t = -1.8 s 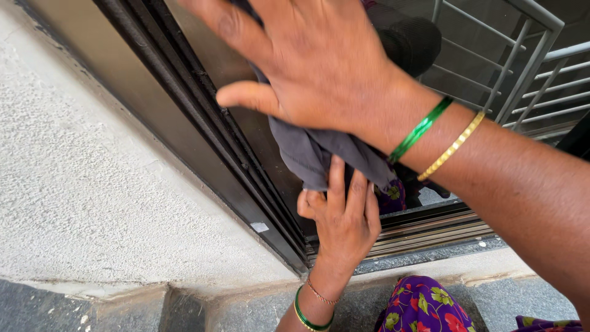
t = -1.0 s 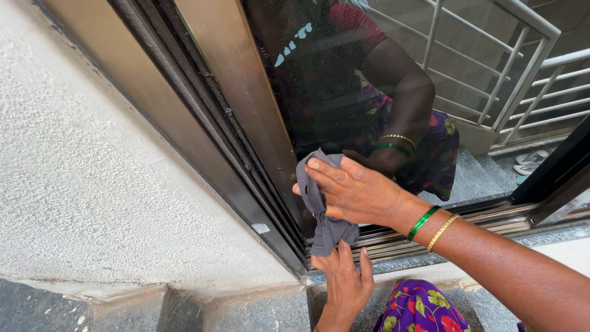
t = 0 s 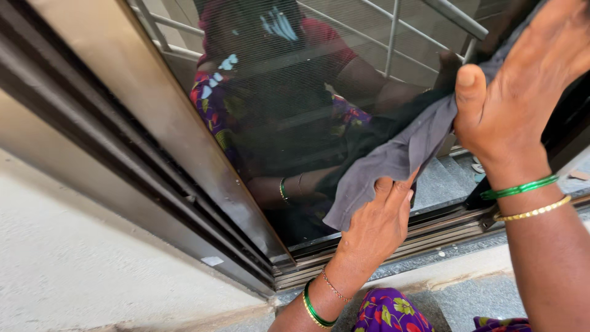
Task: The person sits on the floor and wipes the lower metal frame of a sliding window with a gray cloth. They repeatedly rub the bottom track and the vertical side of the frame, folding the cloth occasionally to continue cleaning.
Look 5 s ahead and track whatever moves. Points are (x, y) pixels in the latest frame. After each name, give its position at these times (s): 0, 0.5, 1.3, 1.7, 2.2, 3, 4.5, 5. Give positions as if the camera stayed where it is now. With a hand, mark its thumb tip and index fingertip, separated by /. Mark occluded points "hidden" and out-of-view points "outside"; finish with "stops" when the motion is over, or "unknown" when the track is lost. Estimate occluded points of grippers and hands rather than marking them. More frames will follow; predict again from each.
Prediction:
gray cloth: (419, 143) (438, 184) (391, 247) (401, 263) (463, 279) (443, 323) outside (434, 324)
left hand: (408, 196)/(412, 163) (403, 226)/(410, 210) (378, 265)/(386, 241) (377, 255)/(376, 250) (387, 284)/(389, 278) (394, 292)/(405, 273) (402, 300)/(408, 290) (362, 295)/(361, 280)
right hand: (463, 79)/outside (474, 153)/(547, 121) (403, 244)/(430, 224) (463, 265)/(453, 245) (546, 288)/(529, 248) outside/(508, 307) outside/(582, 323) (507, 313)/(493, 282)

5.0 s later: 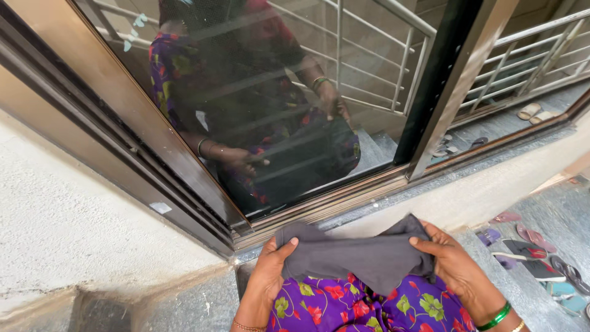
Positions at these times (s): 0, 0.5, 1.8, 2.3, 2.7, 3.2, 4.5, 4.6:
gray cloth: (358, 257) (358, 224) (344, 241) (325, 231) (325, 244) (336, 235) (430, 135) (430, 135)
left hand: (297, 241)/(299, 231) (294, 236)/(287, 210) (330, 210)/(307, 174) (325, 208)/(320, 203) (307, 210)/(312, 209) (304, 230)/(297, 229) (396, 209)/(399, 195) (392, 203)/(395, 191)
right hand: (412, 239)/(405, 219) (429, 221)/(419, 197) (332, 189)/(320, 160) (352, 236)/(345, 209) (350, 249)/(346, 245) (377, 226)/(379, 222) (398, 153)/(406, 130) (396, 151)/(406, 128)

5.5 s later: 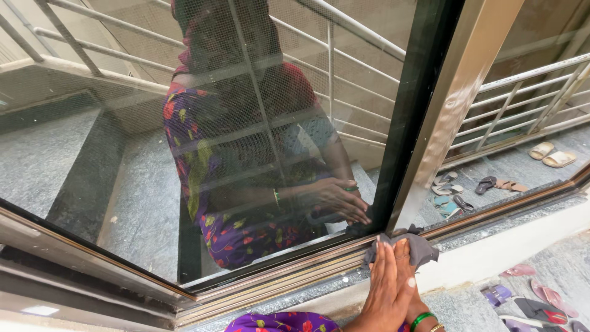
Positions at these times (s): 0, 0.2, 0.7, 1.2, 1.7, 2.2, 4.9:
gray cloth: (407, 247) (411, 234) (406, 221) (420, 211) (431, 166) (449, 107) (540, 50)
left hand: (412, 284)/(384, 247) (417, 270)/(385, 228) (417, 274)/(388, 232) (422, 257)/(402, 217) (426, 214)/(437, 186) (438, 171)/(472, 155) (500, 74)/(541, 25)
right hand: (375, 270)/(389, 250) (375, 249)/(393, 232) (382, 238)/(392, 219) (388, 219)/(403, 201) (388, 182)/(403, 164) (407, 139)/(418, 108) (447, 31)/outside

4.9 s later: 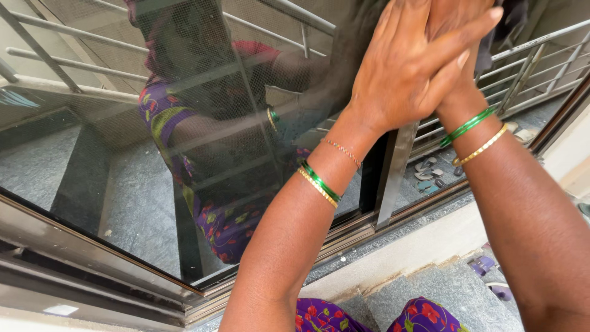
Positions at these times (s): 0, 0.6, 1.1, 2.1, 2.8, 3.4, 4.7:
gray cloth: (493, 32) (444, 101) (416, 170) (393, 224) (414, 220) (426, 216) (461, 151)
left hand: (461, 54)/(490, 11) (425, 167)/(446, 145) (404, 217)/(420, 201) (387, 261)/(395, 245) (380, 256)/(371, 221) (385, 250)/(372, 216) (413, 193)/(432, 161)
right hand: (416, 20)/outside (381, 128)/(420, 102) (371, 181)/(399, 170) (357, 234)/(385, 217) (398, 218)/(422, 208) (406, 209)/(431, 200) (427, 168)/(459, 147)

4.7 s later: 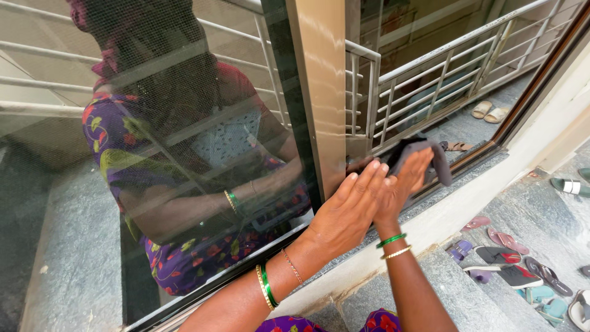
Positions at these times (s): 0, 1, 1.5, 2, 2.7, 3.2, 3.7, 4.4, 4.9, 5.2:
gray cloth: (419, 159) (357, 210) (335, 227) (334, 195) (323, 185) (308, 221) (299, 222) (302, 235) (310, 217) (307, 208)
left hand: (369, 210)/(386, 176) (316, 248)/(313, 217) (283, 267)/(282, 244) (274, 271)/(276, 250) (274, 268)/(277, 250) (274, 275)/(273, 262) (285, 264)/(270, 238) (327, 268)/(300, 237) (330, 251)/(308, 219) (323, 243)/(302, 210)
right hand: (387, 178)/(417, 154) (324, 227)/(320, 212) (303, 253)/(315, 223) (303, 212)/(313, 181) (290, 200)/(300, 170) (290, 255)/(289, 225) (304, 229)/(308, 202) (287, 260)/(312, 227) (296, 232)/(311, 208) (291, 231)/(298, 208)

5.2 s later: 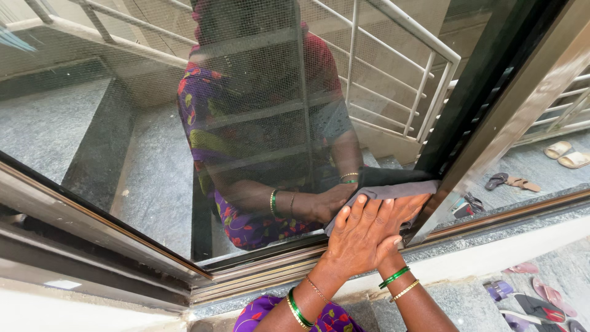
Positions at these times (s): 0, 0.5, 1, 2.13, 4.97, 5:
gray cloth: (383, 198) (390, 163) (411, 99) hidden hidden hidden
left hand: (398, 238)/(386, 199) (404, 211)/(393, 167) (418, 168)/(402, 108) outside unknown
right hand: (355, 218)/(367, 197) (361, 182)/(392, 159) (371, 124)/(413, 92) outside outside outside

